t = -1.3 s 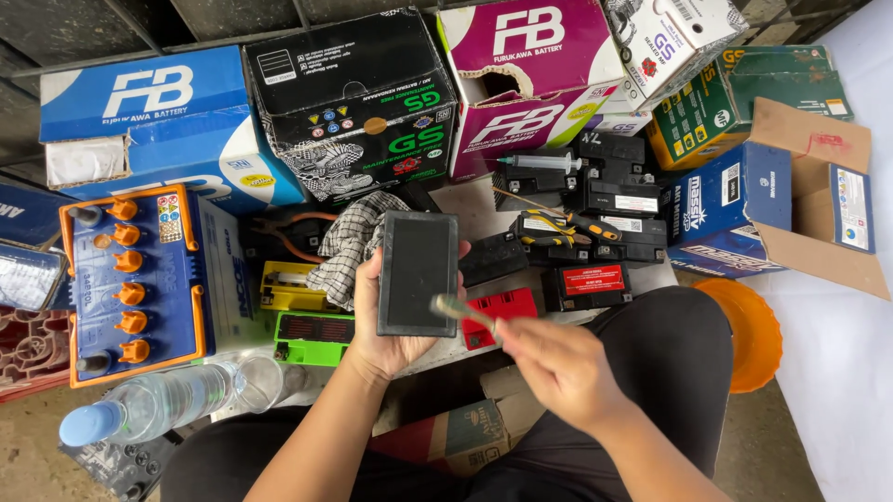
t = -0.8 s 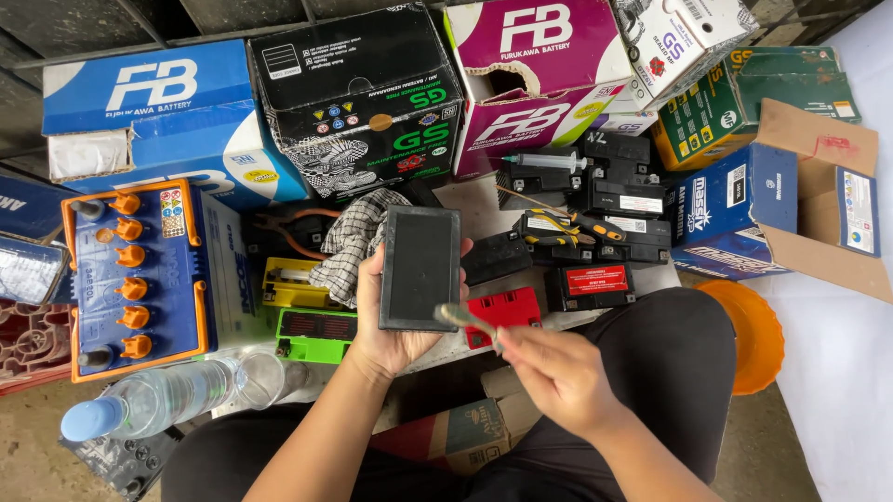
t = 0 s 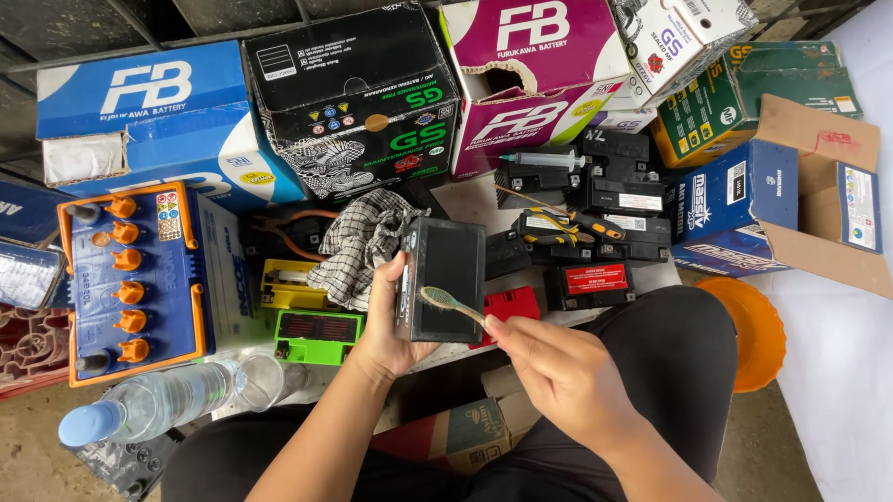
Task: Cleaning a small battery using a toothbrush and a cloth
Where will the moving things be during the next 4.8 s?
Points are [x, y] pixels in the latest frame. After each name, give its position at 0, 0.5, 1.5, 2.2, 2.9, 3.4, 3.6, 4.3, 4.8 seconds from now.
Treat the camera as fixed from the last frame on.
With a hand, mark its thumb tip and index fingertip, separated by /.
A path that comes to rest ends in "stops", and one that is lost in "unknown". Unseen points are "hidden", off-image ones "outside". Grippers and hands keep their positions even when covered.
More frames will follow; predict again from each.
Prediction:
small black battery: [442, 279] [447, 278] [457, 288] [454, 288] [453, 286] [449, 285] [453, 289] [451, 292] [453, 300]
worn toothbrush: [467, 311] [478, 305] [497, 252] [490, 252] [490, 253] [480, 280] [478, 267] stops
left hand: [397, 256]/[444, 265] [400, 258]/[441, 272] [421, 267]/[460, 272] [413, 259]/[452, 278] [415, 265]/[454, 268] [405, 264]/[442, 276] [414, 269]/[451, 278] [410, 268]/[447, 275] [409, 271]/[443, 287]
right hand: [503, 348]/[490, 321] [511, 343]/[497, 315] [524, 301]/[511, 268] [516, 297]/[497, 270] [518, 310]/[502, 272] [510, 330]/[497, 291] [507, 320]/[492, 281] [509, 310]/[490, 273] [516, 314]/[497, 277]

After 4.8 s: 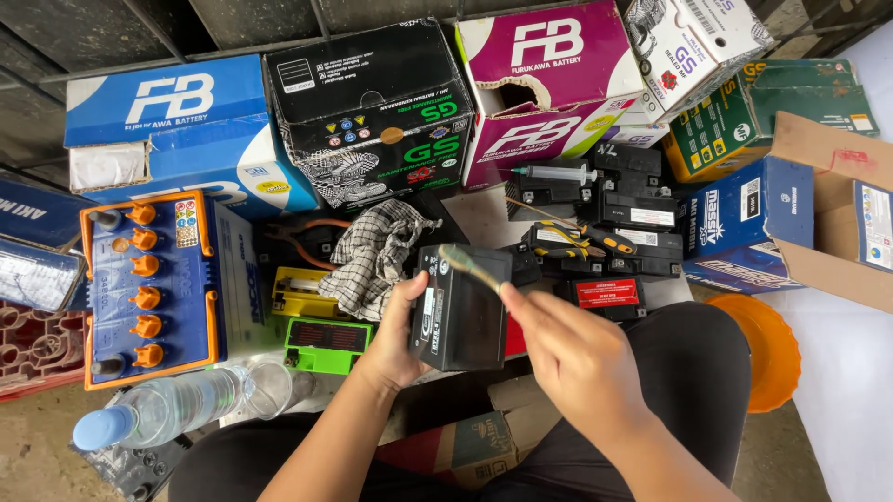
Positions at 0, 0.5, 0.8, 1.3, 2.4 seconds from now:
small black battery: [460, 308] [466, 302] [467, 294] [475, 282] [492, 274]
worn toothbrush: [486, 278] [497, 277] [559, 252] [545, 270] [534, 223]
left hand: [417, 278]/[450, 295] [428, 276]/[464, 291] [431, 278]/[464, 281] [453, 296]/[454, 263] [484, 315]/[456, 252]
right hand: [524, 323]/[505, 286] [527, 317]/[514, 287] [551, 304]/[566, 267] [501, 334]/[501, 298] [532, 308]/[512, 239]

